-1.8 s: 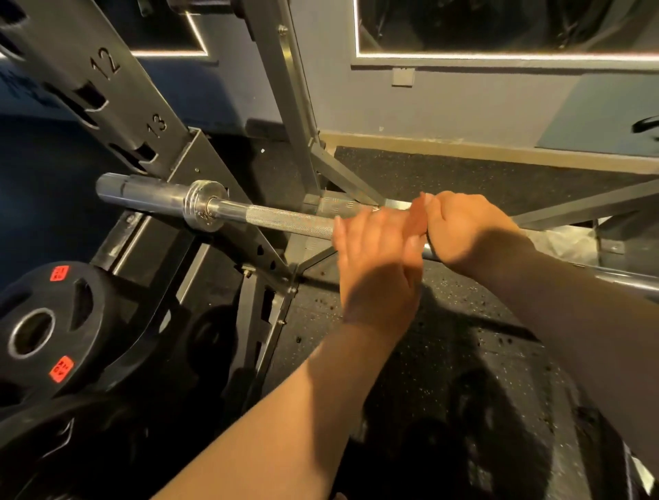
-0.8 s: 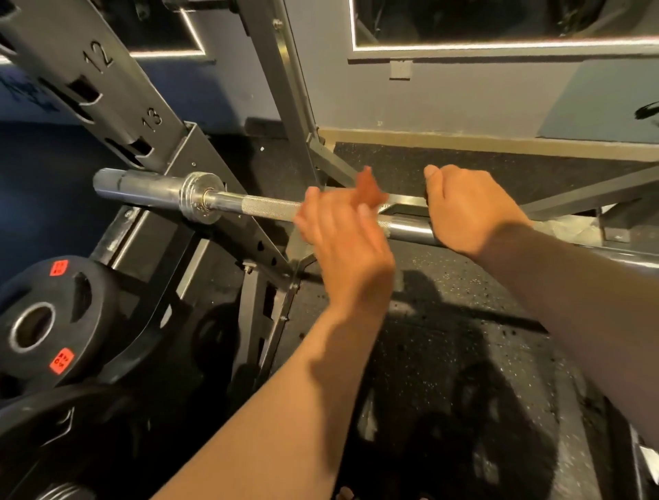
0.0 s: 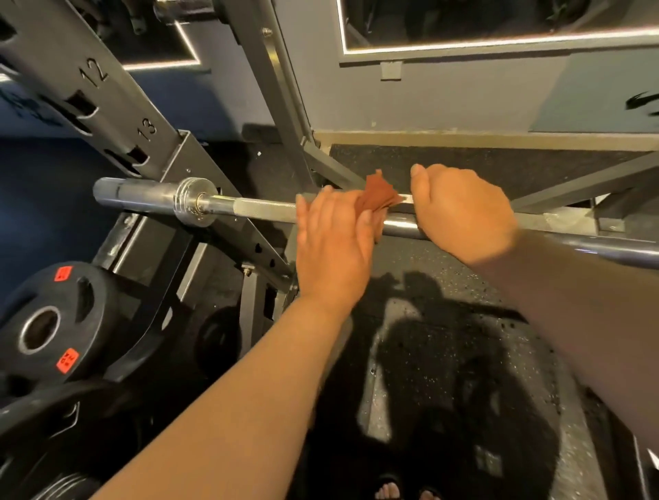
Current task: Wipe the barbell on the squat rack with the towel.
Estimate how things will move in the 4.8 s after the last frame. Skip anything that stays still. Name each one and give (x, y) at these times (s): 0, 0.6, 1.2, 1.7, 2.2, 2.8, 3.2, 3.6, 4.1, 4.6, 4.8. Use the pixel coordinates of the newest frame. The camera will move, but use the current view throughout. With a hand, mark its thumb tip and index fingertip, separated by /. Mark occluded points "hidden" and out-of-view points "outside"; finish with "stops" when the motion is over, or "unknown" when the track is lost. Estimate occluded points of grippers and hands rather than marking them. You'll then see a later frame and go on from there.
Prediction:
red-orange towel: (373, 197) (382, 194) (384, 196) (438, 209) (486, 218) (472, 213) (545, 213) (454, 199) (468, 205) (537, 208) (614, 221)
steel barbell: (494, 235) (499, 235) (487, 236) (489, 236) (503, 240) (505, 238) (512, 239) (514, 239) (517, 239) (502, 236) (501, 239)
left hand: (361, 211)/(362, 200) (377, 210)/(377, 200) (374, 212)/(373, 204) (421, 230)/(416, 200) (471, 237)/(462, 206) (459, 234)/(452, 210) (540, 231)/(525, 213) (450, 214)/(440, 210) (463, 217)/(453, 213) (544, 225)/(529, 216) (616, 241)/(598, 219)
right hand: (418, 171)/(426, 192) (477, 189)/(483, 218) (525, 177)/(529, 211) (529, 171)/(528, 209) (532, 171)/(526, 206) (534, 168)/(525, 202) (599, 175)/(586, 203) (606, 171)/(589, 208) (611, 170)/(593, 208) (647, 175)/(627, 216) (658, 169)/(639, 209)

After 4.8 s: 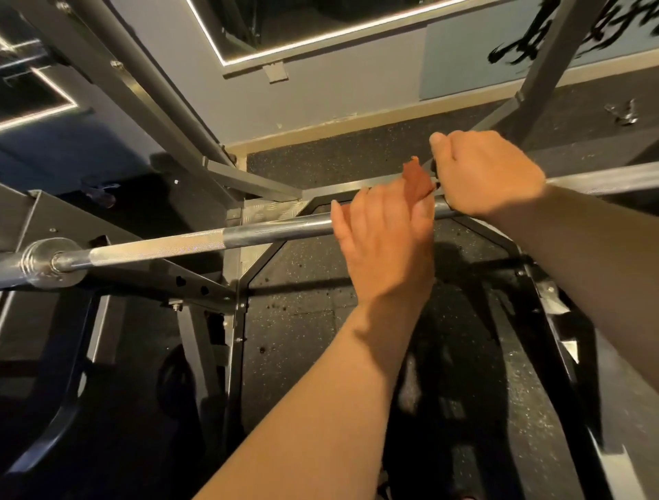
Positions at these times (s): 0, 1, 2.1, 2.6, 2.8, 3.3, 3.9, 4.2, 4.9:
red-orange towel: (414, 185) (430, 180) (404, 181) (450, 183) (394, 195) (340, 196) (356, 197) (272, 203) (364, 191)
steel barbell: (348, 221) (352, 220) (345, 223) (354, 219) (361, 219) (364, 218) (364, 217) (358, 218) (356, 220)
left hand: (415, 202)/(407, 184) (428, 199)/(421, 191) (409, 195)/(401, 192) (449, 203)/(438, 182) (386, 220)/(380, 196) (331, 218)/(335, 205) (351, 221)/(347, 196) (259, 217)/(269, 217) (359, 207)/(361, 204)
right hand: (436, 131)/(443, 166) (447, 126)/(450, 157) (485, 141)/(495, 169) (465, 147)/(471, 175) (464, 147)/(471, 180) (455, 141)/(466, 173) (456, 141)/(468, 170) (475, 145)/(470, 158) (454, 141)/(464, 165)

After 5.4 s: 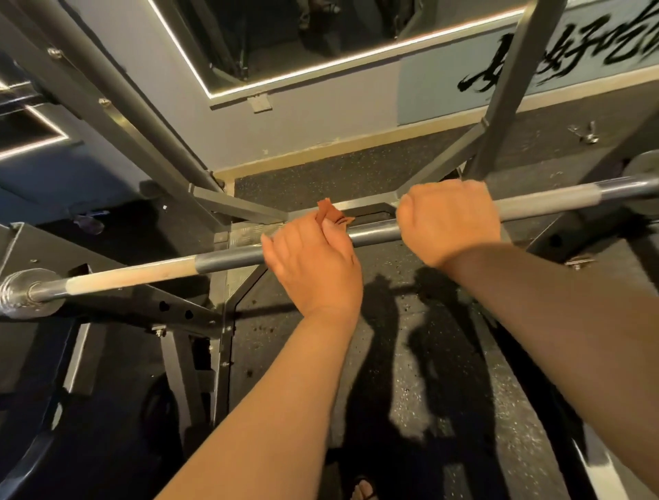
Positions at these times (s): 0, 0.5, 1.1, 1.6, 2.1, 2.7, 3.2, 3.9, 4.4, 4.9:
red-orange towel: (328, 214) (320, 216) (359, 210) (388, 206) (405, 199) (364, 214) (434, 206) (462, 213) (500, 197) (516, 198)
steel barbell: (322, 242) (321, 241) (327, 239) (327, 242) (317, 244) (312, 246) (321, 242) (343, 238) (331, 240) (342, 242)
left hand: (325, 222)/(327, 226) (311, 227)/(315, 228) (357, 225)/(352, 217) (388, 225)/(382, 213) (407, 214)/(401, 213) (355, 224)/(352, 227) (421, 222)/(412, 208) (443, 226)/(456, 181) (444, 196)/(428, 215) (498, 190)/(472, 208)
right hand: (407, 195)/(421, 214) (429, 208)/(423, 211) (422, 218)/(422, 220) (414, 204)/(419, 209) (442, 192)/(449, 195) (464, 191)/(466, 193) (482, 181)/(485, 194) (453, 208)/(450, 192) (527, 180)/(528, 184) (546, 189)/(533, 182)

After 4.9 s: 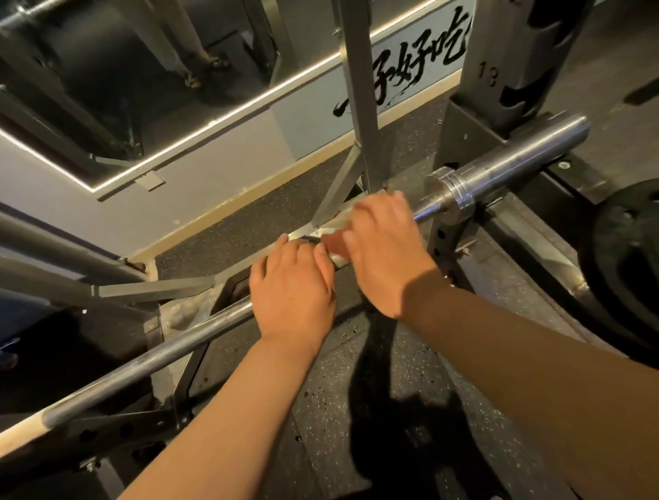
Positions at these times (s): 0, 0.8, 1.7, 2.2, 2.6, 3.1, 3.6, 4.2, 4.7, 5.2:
red-orange towel: (338, 242) (403, 225) (460, 162) (480, 151) (440, 161) (366, 207) (321, 241) (315, 249) (275, 297) (219, 353)
steel barbell: (180, 345) (177, 347) (186, 336) (199, 329) (199, 333) (169, 347) (163, 358) (161, 383) (175, 396) (190, 414)
left hand: (314, 244)/(315, 256) (332, 234)/(327, 248) (370, 209)/(361, 219) (370, 210)/(363, 222) (370, 209)/(363, 223) (368, 219)/(369, 230) (267, 270)/(272, 292) (218, 321)/(227, 336) (185, 367)/(202, 372) (145, 414)/(169, 416)
right hand: (351, 232)/(352, 221) (412, 216)/(394, 213) (475, 164)/(469, 160) (501, 162)/(495, 150) (463, 172)/(444, 150) (393, 200)/(378, 193) (338, 239)/(334, 233) (333, 262)/(333, 256) (293, 309)/(301, 301) (236, 382)/(239, 350)

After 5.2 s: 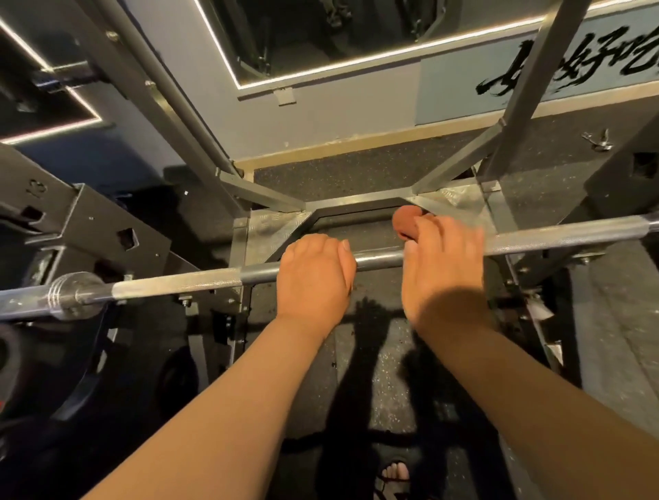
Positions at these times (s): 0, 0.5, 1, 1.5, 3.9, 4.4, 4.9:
red-orange towel: (409, 222) (342, 231) (290, 245) (217, 260) (42, 273) (48, 275) (32, 285)
steel barbell: (362, 261) (361, 260) (345, 263) (318, 268) hidden (177, 283) (176, 282)
left hand: (340, 241)/(336, 259) (289, 256)/(295, 265) (209, 267)/(218, 268) (181, 277)/(192, 266) (30, 279)/(58, 279) (53, 290)/(58, 277) (22, 301)/(39, 283)
right hand: (419, 247)/(422, 227) (347, 246)/(357, 238) (299, 253)/(310, 257) (223, 276)/(239, 265) unknown

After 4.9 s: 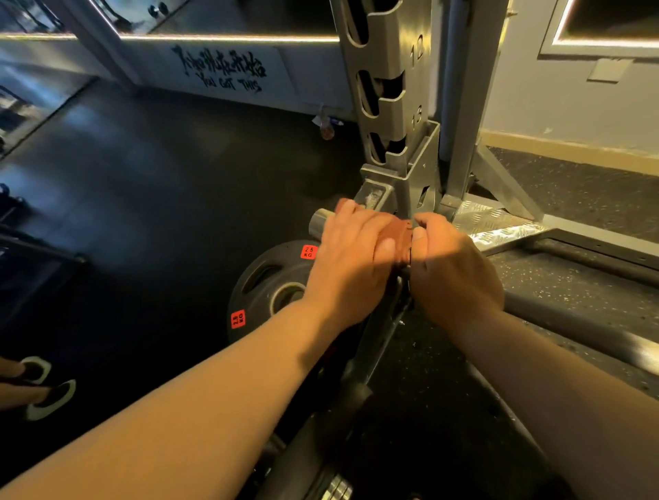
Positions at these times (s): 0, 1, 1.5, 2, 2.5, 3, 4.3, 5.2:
red-orange towel: (393, 233) (368, 210) (382, 213) (394, 216) (397, 218) (389, 207) (421, 196) (401, 181)
steel barbell: (649, 354) outside outside outside outside outside outside outside
left hand: (386, 248)/(392, 231) (414, 250)/(414, 244) (414, 253)/(421, 230) (379, 217)/(378, 208) (382, 210)/(388, 205) (383, 206)/(383, 203) (413, 189)/(406, 192) (395, 179)/(392, 171)
right hand: (414, 237)/(412, 222) (423, 217)/(422, 218) (435, 230)/(440, 218) (430, 207)/(431, 217) (438, 207)/(432, 209) (444, 186)/(442, 183) (440, 173)/(440, 181) (449, 160)/(444, 183)

